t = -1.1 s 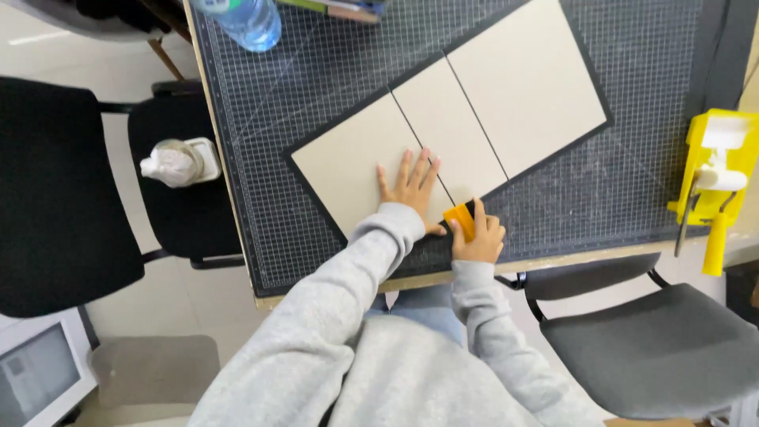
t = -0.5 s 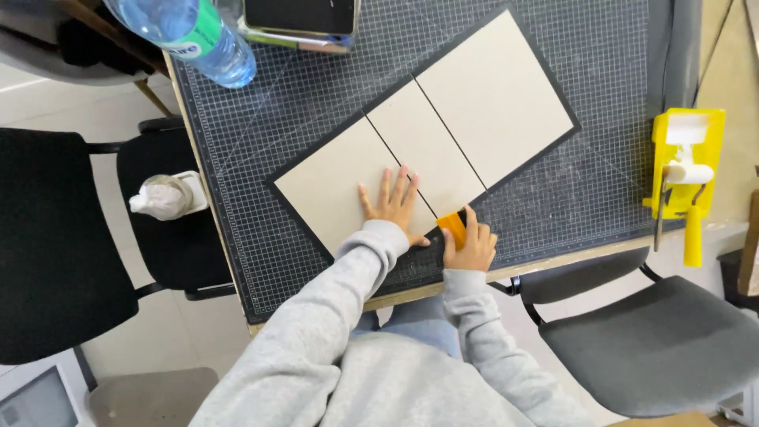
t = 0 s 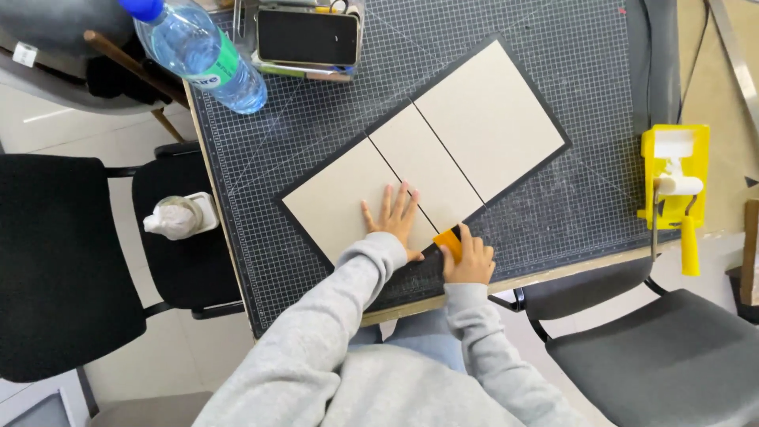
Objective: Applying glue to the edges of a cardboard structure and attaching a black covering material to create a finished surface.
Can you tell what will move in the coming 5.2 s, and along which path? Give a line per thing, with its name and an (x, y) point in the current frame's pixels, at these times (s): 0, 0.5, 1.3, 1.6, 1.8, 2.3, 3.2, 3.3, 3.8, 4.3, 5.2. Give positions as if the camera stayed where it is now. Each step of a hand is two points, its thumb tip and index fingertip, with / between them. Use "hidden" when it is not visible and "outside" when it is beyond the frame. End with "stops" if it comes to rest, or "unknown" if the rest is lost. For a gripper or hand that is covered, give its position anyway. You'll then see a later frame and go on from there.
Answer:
three-panel cardboard cover with black edges: (425, 170) (426, 164) (428, 169) (426, 168) (435, 145) (449, 125) stops
orange plastic scraper: (449, 243) (442, 240) (419, 260) (415, 270) (499, 251) (469, 205) (424, 250) (438, 241) (424, 255) (427, 257) (483, 196)
left hand: (422, 258)/(417, 194) (413, 256)/(416, 194) (388, 284)/(388, 220) (389, 283)/(390, 224) (407, 265)/(409, 209) (411, 271)/(402, 208) (399, 263)/(404, 207) (396, 263)/(404, 208) (392, 268)/(406, 207) (392, 270)/(406, 210) (399, 261)/(405, 215)
right hand: (438, 249)/(458, 228) (430, 248)/(451, 227) (409, 266)/(427, 244) (408, 273)/(430, 248) (481, 247)/(519, 228) (453, 213)/(477, 191) (415, 256)/(434, 231) (424, 249)/(446, 225) (410, 265)/(429, 241) (415, 262)/(435, 240) (476, 199)/(493, 183)

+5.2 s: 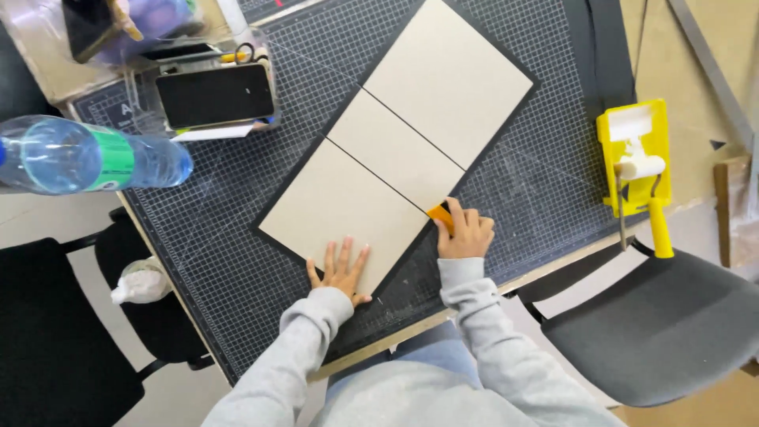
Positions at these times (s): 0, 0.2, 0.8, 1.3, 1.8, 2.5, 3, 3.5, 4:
three-panel cardboard cover with black edges: (396, 152) (397, 144) (395, 151) (390, 153) (394, 153) (392, 154) (383, 148) (387, 162) (422, 183)
orange plastic scraper: (441, 216) (449, 209) (475, 168) (501, 125) (499, 107) (499, 102) (545, 114) hidden hidden
left hand: (369, 298)/(367, 249) (367, 298)/(367, 247) (402, 267)/(391, 227) (399, 271)/(386, 228) (402, 271)/(388, 229) (369, 279)/(326, 244) (340, 292)/(280, 258) (297, 257)/(273, 267) (312, 260)/(308, 261)
right hand: (435, 220)/(449, 201) (441, 219)/(458, 194) (468, 175)/(482, 153) (493, 128)/(514, 101) (490, 115)/(511, 88) (492, 108)/(517, 82) (531, 120)/(559, 89) (493, 67)/(518, 73) (570, 147)/(565, 118)

